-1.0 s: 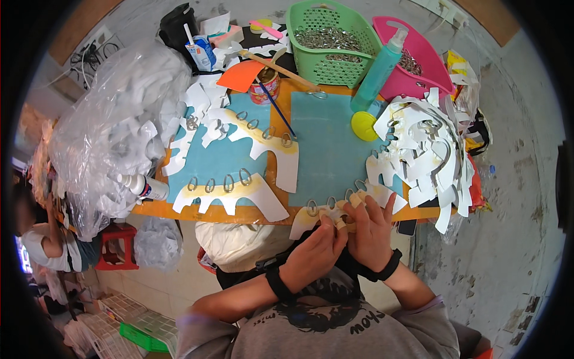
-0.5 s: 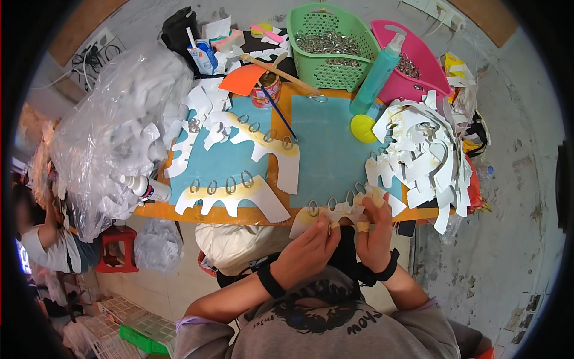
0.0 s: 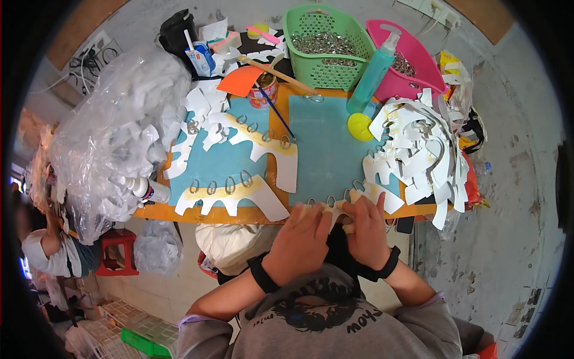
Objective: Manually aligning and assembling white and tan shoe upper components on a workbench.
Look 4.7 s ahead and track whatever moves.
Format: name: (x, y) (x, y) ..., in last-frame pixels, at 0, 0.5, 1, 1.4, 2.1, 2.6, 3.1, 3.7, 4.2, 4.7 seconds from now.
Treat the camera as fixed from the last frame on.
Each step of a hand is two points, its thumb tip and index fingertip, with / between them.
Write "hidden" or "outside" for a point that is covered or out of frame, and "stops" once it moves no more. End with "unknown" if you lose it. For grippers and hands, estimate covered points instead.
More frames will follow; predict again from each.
white and tan shoe upper piece with metal rings: (340, 207) (338, 208) (342, 204) (339, 206) (339, 213) (336, 216) (337, 220) (328, 239) (326, 243) (323, 240)
left hand: (322, 238)/(326, 214) (302, 224)/(308, 194) (303, 255)/(291, 246) (313, 230)/(315, 229) (301, 242)/(302, 229) (330, 228)/(329, 225) (330, 241)/(324, 222) (320, 244)/(291, 208) (317, 239)/(299, 210) (316, 232)/(299, 209)
right hand: (352, 223)/(349, 201) (341, 231)/(334, 210) (344, 218)/(338, 203) (343, 218)/(342, 198) (343, 234)/(334, 215) (344, 226)/(329, 208) (344, 218)/(340, 206) (340, 240)/(340, 231) stops

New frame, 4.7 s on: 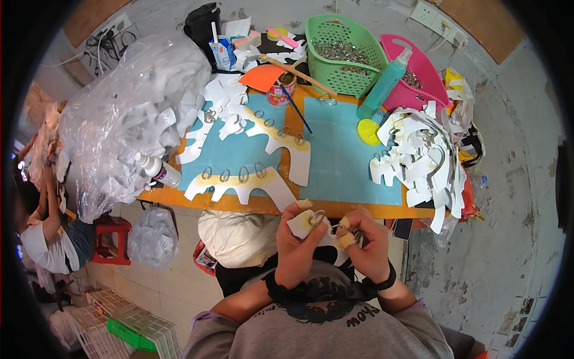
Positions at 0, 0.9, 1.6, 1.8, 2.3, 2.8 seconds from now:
white and tan shoe upper piece with metal rings: (329, 233) (343, 222) (355, 213) (355, 197) stops
left hand: (324, 226)/(308, 203) (312, 225)/(306, 215) (327, 217)/(324, 199) (336, 206)/(329, 189) (335, 199)/(323, 184) (333, 203)/(320, 180)
right hand: (344, 237)/(343, 228) (357, 224)/(355, 214) (366, 209)/(367, 199) (369, 191)/(367, 180) (360, 196)/(359, 183) (355, 196)/(356, 185)

